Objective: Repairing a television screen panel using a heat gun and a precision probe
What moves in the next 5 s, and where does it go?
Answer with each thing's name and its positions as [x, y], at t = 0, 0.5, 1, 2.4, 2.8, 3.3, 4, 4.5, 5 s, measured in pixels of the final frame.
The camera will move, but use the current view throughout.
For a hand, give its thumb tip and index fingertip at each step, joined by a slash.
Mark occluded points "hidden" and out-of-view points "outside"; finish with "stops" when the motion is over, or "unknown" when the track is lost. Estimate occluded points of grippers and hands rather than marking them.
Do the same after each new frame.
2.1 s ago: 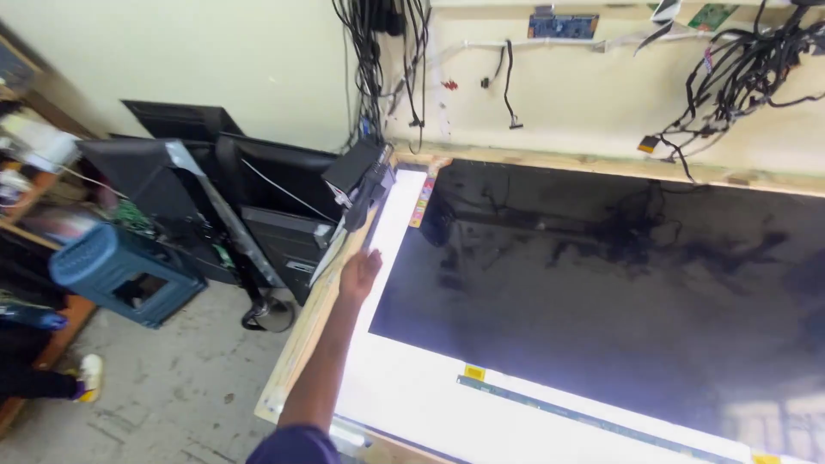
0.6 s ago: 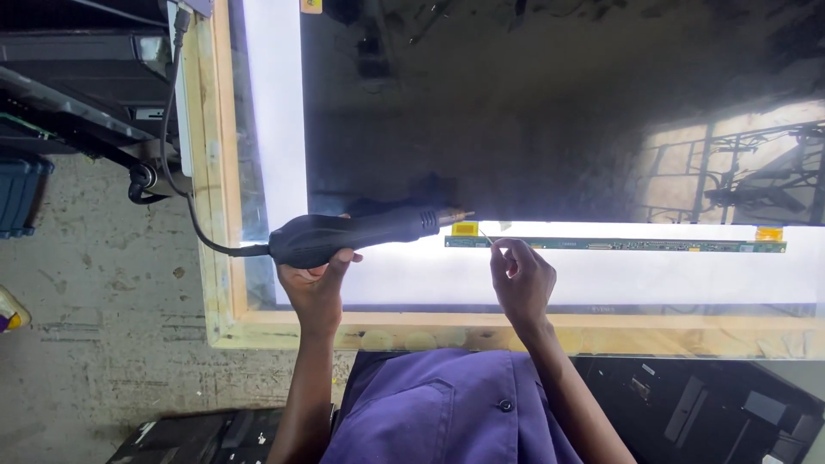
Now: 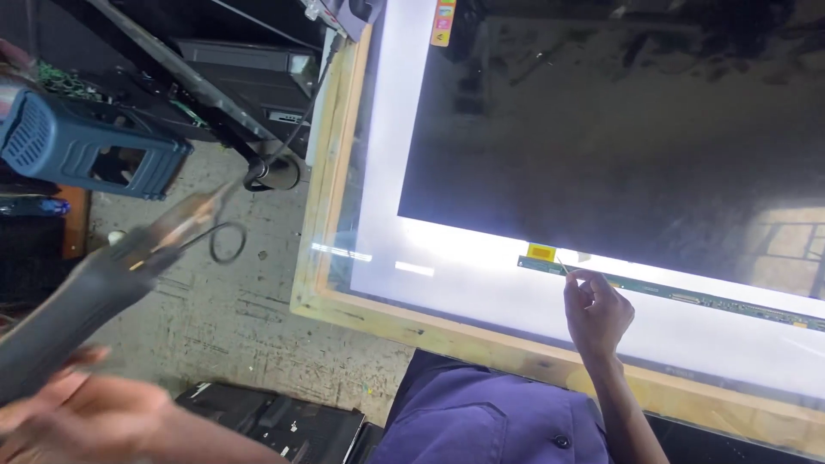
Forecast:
black heat gun: [90, 294] [66, 362] [45, 421] [483, 255] stops

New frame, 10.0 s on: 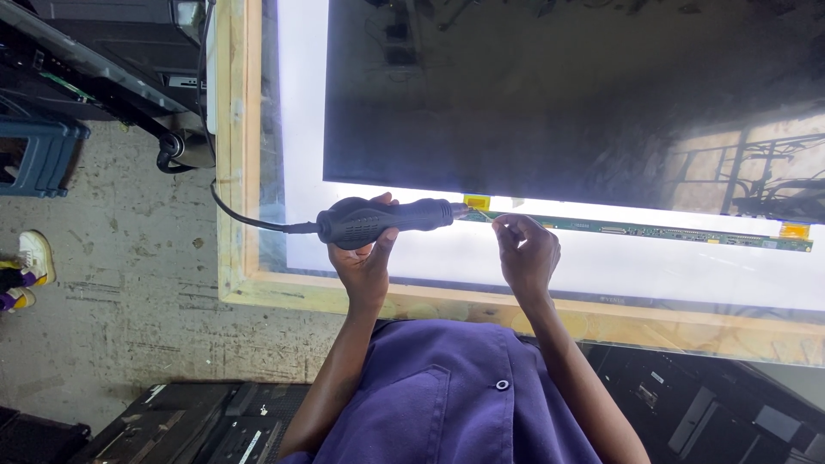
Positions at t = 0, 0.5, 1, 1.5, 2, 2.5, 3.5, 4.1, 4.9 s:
black heat gun: [389, 219] [391, 217] [389, 219] [385, 219] [385, 219] [382, 218] [379, 218] [376, 220] [529, 286]
thin precision probe: [486, 215] [483, 216] [481, 216] [480, 215] [478, 215] [475, 214] [474, 214] [466, 220] [753, 288]
left hand: [399, 226]/[364, 204] [400, 225]/[363, 202] [399, 225]/[363, 203] [395, 225]/[358, 204] [393, 225]/[355, 203] [392, 225]/[353, 203] [388, 225]/[348, 203] [385, 227]/[344, 206] [524, 351]/[448, 262]
right hand: [500, 226]/[497, 223] [497, 225]/[493, 223] [494, 226]/[492, 224] [493, 223]/[489, 221] [489, 225]/[486, 222] [487, 225]/[485, 223] [486, 224]/[483, 222] [480, 225]/[478, 223] [761, 304]/[750, 301]

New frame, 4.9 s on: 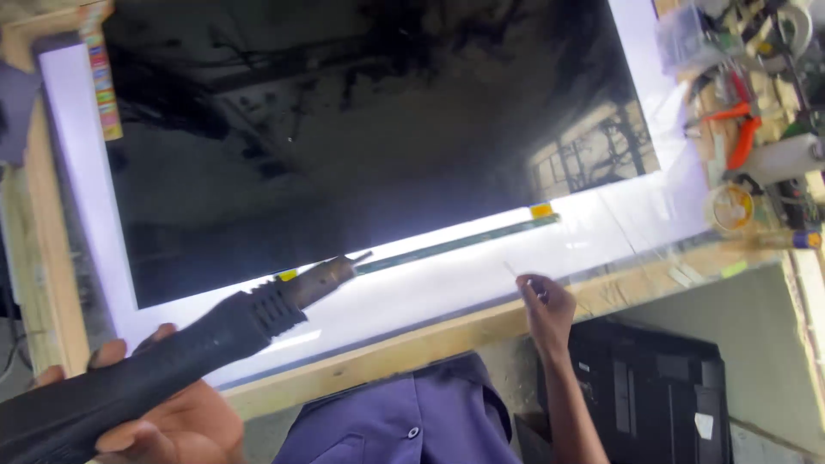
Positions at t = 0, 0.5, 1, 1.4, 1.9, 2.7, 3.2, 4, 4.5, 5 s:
black heat gun: [181, 358] [508, 226] [524, 205] [524, 205] [523, 206] [522, 205] [521, 205] [523, 204] [523, 204] [517, 208]
thin precision probe: [511, 271] [571, 210] [564, 213] stops
left hand: [137, 423]/[81, 368] [507, 244]/[471, 213] [526, 221]/[504, 192] [527, 221]/[506, 191] [525, 221]/[505, 190] [524, 220]/[504, 190] [522, 219]/[502, 190] [525, 219]/[508, 188] [524, 220]/[506, 189] [521, 222]/[499, 194]
right hand: [519, 282]/[515, 282] [581, 218]/[579, 217] [575, 221]/[574, 220] [573, 222]/[573, 221] [573, 223]/[572, 222] [577, 214]/[574, 214] stops

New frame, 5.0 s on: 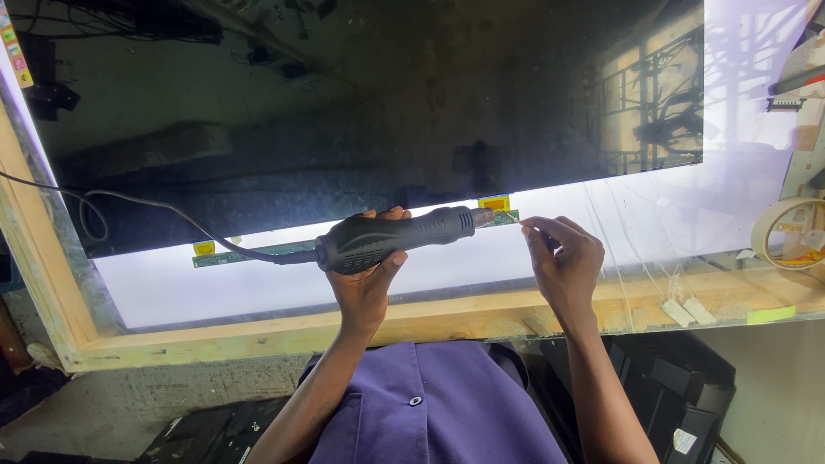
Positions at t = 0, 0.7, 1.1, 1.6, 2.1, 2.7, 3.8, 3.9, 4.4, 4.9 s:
black heat gun: [402, 233] [403, 233] [402, 233] [402, 234] [398, 235] [397, 236] [393, 238] stops

